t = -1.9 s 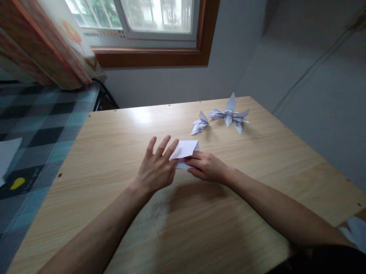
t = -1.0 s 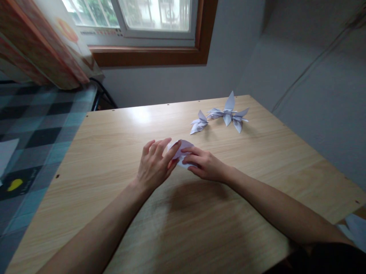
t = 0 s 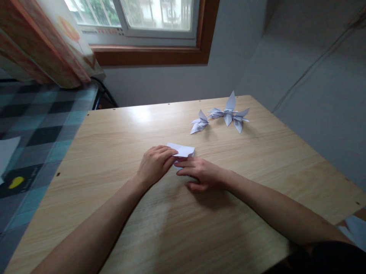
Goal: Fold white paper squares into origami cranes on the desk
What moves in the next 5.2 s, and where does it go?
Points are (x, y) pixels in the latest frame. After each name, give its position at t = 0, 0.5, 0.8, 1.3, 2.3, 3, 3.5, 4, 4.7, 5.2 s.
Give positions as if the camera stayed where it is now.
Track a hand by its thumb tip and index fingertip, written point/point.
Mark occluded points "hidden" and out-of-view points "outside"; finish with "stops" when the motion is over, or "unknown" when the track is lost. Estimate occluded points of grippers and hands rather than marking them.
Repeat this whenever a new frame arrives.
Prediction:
partly folded white origami paper: (181, 154) (180, 158) (185, 153) (188, 151) (188, 151) (188, 151) (191, 153) (192, 154) (190, 153) (192, 151)
left hand: (175, 155)/(177, 154) (171, 151)/(173, 146) (176, 158)/(175, 158) (176, 163)/(179, 166) (181, 164)/(179, 165) (180, 166)/(185, 164) (179, 167)/(181, 169) (179, 167)/(180, 169) (180, 168)/(184, 166) (181, 170)/(185, 166)
right hand: (188, 185)/(178, 178) (189, 162)/(187, 165) (189, 161)/(187, 166) (191, 160)/(193, 166) (193, 150)/(191, 149) (187, 165)/(184, 145) (206, 144)/(204, 143) (210, 139)/(210, 141) (187, 171)/(185, 146) (202, 143)/(209, 131)

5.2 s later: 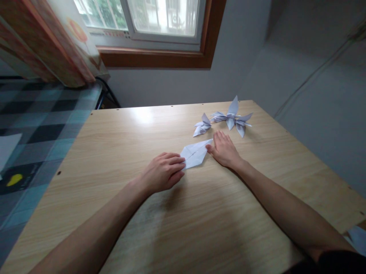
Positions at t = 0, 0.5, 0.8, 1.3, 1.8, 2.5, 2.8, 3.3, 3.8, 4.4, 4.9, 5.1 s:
partly folded white origami paper: (194, 154) (190, 158) (188, 161) (189, 160) (189, 162) (186, 156) (187, 159) (185, 159) (186, 155) (182, 159) (185, 169) (182, 163)
left hand: (184, 173)/(187, 169) (184, 171)/(186, 170) (182, 168)/(186, 162) (188, 181)/(186, 159) (190, 181)/(187, 159) (181, 166)/(182, 151) (182, 167)/(181, 155) (174, 157)/(177, 161) (183, 168)/(180, 157) (185, 171)/(174, 164) (175, 160)/(176, 161) (172, 160)/(173, 143)
right hand: (204, 146)/(211, 134) (200, 156)/(190, 152) (193, 165)/(188, 159) (192, 164)/(191, 145) (190, 165)/(190, 149) (194, 159)/(190, 159) (196, 155)/(193, 158) (194, 161)/(193, 160) (199, 153)/(196, 156) (197, 164)/(190, 164) (198, 157)/(195, 154) (191, 160)/(187, 159)

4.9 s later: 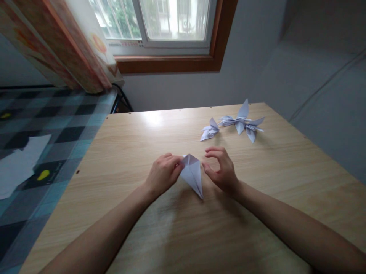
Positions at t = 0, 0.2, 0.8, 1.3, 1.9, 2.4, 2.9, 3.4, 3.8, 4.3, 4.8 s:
partly folded white origami paper: (192, 174) (189, 167) (190, 167) (191, 164) (193, 169) (193, 169) (193, 170) (194, 170) (188, 173) (193, 168) (193, 166)
left hand: (183, 164)/(184, 165) (180, 164)/(181, 147) (182, 163)/(179, 152) (182, 159)/(185, 159) (179, 164)/(187, 166) (186, 166)/(183, 164) (179, 166)/(185, 169) (192, 178)/(187, 170) (176, 158)/(178, 156) (192, 179)/(190, 174) (190, 171)/(187, 173)
right hand: (205, 163)/(202, 160) (198, 165)/(194, 163) (198, 166)/(195, 150) (203, 159)/(199, 159) (203, 164)/(196, 166) (199, 163)/(197, 151) (203, 164)/(198, 168) (202, 170)/(201, 173) (192, 186)/(189, 188) (193, 180)/(196, 176) (197, 172)/(201, 174)

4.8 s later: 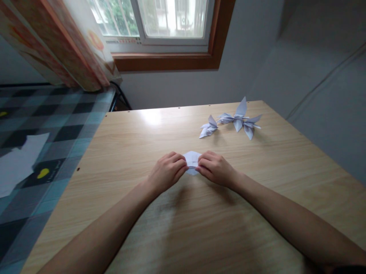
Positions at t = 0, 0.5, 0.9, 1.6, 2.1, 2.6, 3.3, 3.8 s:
left hand: (189, 167)/(185, 169) (184, 169)/(192, 168) (190, 172)/(193, 166) (190, 173)/(194, 169) (190, 172)/(195, 168) (190, 174)/(194, 169) (192, 175)/(195, 171) (192, 172)/(193, 167)
right hand: (196, 168)/(200, 171) (198, 166)/(196, 170) (203, 163)/(199, 165) (200, 158)/(193, 159) (196, 165)/(194, 167) (202, 163)/(201, 166) (200, 164)/(199, 162) (200, 163)/(202, 160)

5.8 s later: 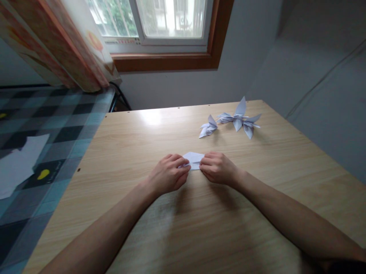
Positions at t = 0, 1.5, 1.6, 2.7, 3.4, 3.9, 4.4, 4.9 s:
partly folded white origami paper: (194, 161) (194, 163) (196, 163) (191, 166) (189, 158) (185, 155) stops
left hand: (187, 174)/(191, 170) (192, 174)/(194, 168) (191, 173)/(194, 168) (186, 163)/(182, 155) (189, 160)/(179, 154) (188, 161)/(186, 164) (189, 161)/(189, 161) (190, 165)/(190, 163)
right hand: (200, 168)/(204, 174) (199, 168)/(198, 167) (201, 166)/(202, 167) (193, 163)/(194, 156) (189, 160)/(194, 158) (191, 165)/(188, 164) (194, 165)/(186, 168) (194, 164)/(187, 164)

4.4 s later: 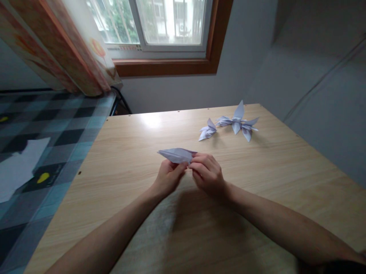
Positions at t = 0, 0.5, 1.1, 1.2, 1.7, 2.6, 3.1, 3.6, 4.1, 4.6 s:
right hand: (194, 168)/(186, 171) (194, 166)/(187, 167) (192, 168)/(187, 168) (191, 169)/(188, 168) (192, 165)/(191, 163) (190, 168)/(184, 169) (192, 166)/(186, 165) (189, 168)/(185, 167) (194, 168)/(184, 166) (193, 161)/(191, 157)

